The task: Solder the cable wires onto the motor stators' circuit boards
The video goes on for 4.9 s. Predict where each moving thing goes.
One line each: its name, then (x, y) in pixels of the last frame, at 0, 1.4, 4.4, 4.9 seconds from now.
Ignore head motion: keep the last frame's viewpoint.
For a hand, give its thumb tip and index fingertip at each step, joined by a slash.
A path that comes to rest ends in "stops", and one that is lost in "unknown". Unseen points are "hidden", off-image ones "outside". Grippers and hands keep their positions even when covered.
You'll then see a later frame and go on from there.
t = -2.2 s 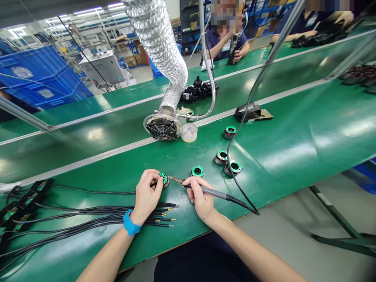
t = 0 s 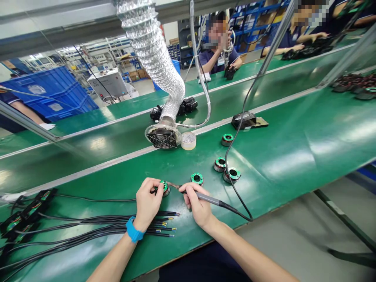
motor stator with green circuit board: (164, 188) (167, 188) (99, 137) (65, 156)
motor stator with green circuit board: (199, 121) (199, 121) (199, 121) (121, 155)
black cable with controller box: (97, 200) (103, 200) (65, 159) (28, 198)
left hand: (162, 183)/(163, 189) (161, 185)/(163, 190) (108, 146)/(105, 144) (132, 158)/(127, 156)

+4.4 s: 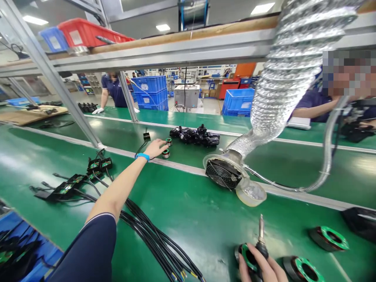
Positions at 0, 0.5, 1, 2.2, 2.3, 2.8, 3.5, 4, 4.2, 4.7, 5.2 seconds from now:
soldering iron: hidden hidden hidden (242, 270) (245, 275) (236, 270) (231, 268) (226, 260) (222, 255) (227, 265) outside
motor stator with green circuit board: (169, 142) (151, 160) stops
motor stator with green circuit board: (166, 154) (176, 164) (199, 222) (221, 244) (221, 242) (212, 240) (210, 241) (210, 237) (208, 234) (201, 239) (199, 239)
black cable with controller box: (141, 147) (120, 175) stops
black cable with controller box: hidden hidden (122, 197) (149, 200) (151, 204) (150, 209) (149, 207) stops
left hand: (164, 148)/(163, 144) (179, 172)/(176, 166) (126, 182)/(128, 183) (193, 240)/(195, 227) (210, 257)/(208, 251) (213, 248)/(208, 247) (209, 237)/(202, 240) (206, 230)/(202, 233) (208, 235)/(204, 239) (210, 246)/(204, 249) (210, 246)/(206, 251)

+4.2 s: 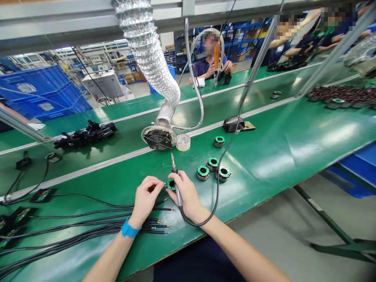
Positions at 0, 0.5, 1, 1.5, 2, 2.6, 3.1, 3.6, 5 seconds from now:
soldering iron: (177, 186) (179, 188) (207, 211) (206, 207) (210, 210) (208, 207) (209, 203) (209, 202) (204, 176)
motor stator with green circuit board: (172, 185) (169, 191) (168, 191) (169, 191) (169, 191) (169, 191) (170, 192) (170, 192) (163, 192)
black cable with controller box: (100, 201) (102, 200) (104, 198) (104, 197) (105, 197) (104, 196) (105, 197) (106, 197) (82, 208)
left hand: (164, 183)/(164, 188) (167, 188)/(166, 193) (168, 188)/(168, 193) (168, 188)/(168, 193) (168, 188)/(168, 193) (170, 187)/(169, 192) (170, 187)/(169, 192) (170, 187)/(169, 193) (168, 184)/(169, 187)
right hand: (171, 189)/(167, 179) (168, 196)/(165, 183) (195, 199)/(188, 208) (194, 194)/(186, 203) (201, 196)/(191, 203) (195, 194)/(186, 201) (197, 190)/(188, 200) (198, 189)/(189, 198) (198, 174)/(196, 169)

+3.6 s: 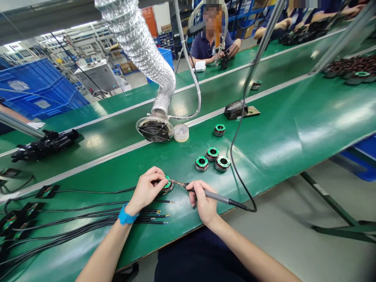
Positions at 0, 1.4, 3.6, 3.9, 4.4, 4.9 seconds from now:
soldering iron: (207, 193) (202, 167) hidden (201, 165) (203, 171) (203, 173)
motor stator with green circuit board: (167, 185) (115, 204) (60, 152) stops
black cable with controller box: (100, 193) (62, 209) (36, 190) stops
black cable with controller box: (94, 207) (94, 207) (123, 197) (119, 196) (119, 200) (112, 181)
left hand: (168, 179)/(167, 185) (167, 177)/(167, 179) (24, 213)/(17, 216) (33, 189)/(29, 195) (82, 210)/(90, 204) (98, 186)/(97, 186)
right hand: (195, 181)/(187, 189) (196, 165)/(194, 160) unknown

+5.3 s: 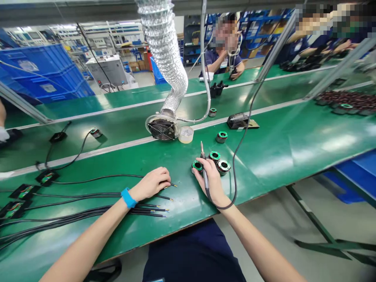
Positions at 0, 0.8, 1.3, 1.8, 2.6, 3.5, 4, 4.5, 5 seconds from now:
soldering iron: (205, 172) (188, 177) (181, 182) (182, 185) (190, 177) (181, 182) (214, 198) (215, 198) (219, 198)
motor stator with green circuit board: (197, 167) (180, 174) (175, 180) (175, 178) (178, 174) (174, 180) stops
black cable with controller box: (112, 176) (111, 185) (107, 183) (107, 182) (108, 178) (108, 177) (112, 177) stops
left hand: (171, 182)/(170, 184) (171, 175)/(170, 179) (167, 173)/(166, 180) (168, 174)/(165, 181) (169, 179)/(168, 185) (172, 177)/(172, 182) stops
right hand: (196, 168)/(195, 160) (176, 173)/(174, 165) (173, 177)/(172, 173) (171, 180)/(171, 173) (180, 179)/(177, 169) (170, 185)/(173, 171) (202, 185)/(193, 194) (200, 184)/(192, 193) (208, 185)/(197, 193)

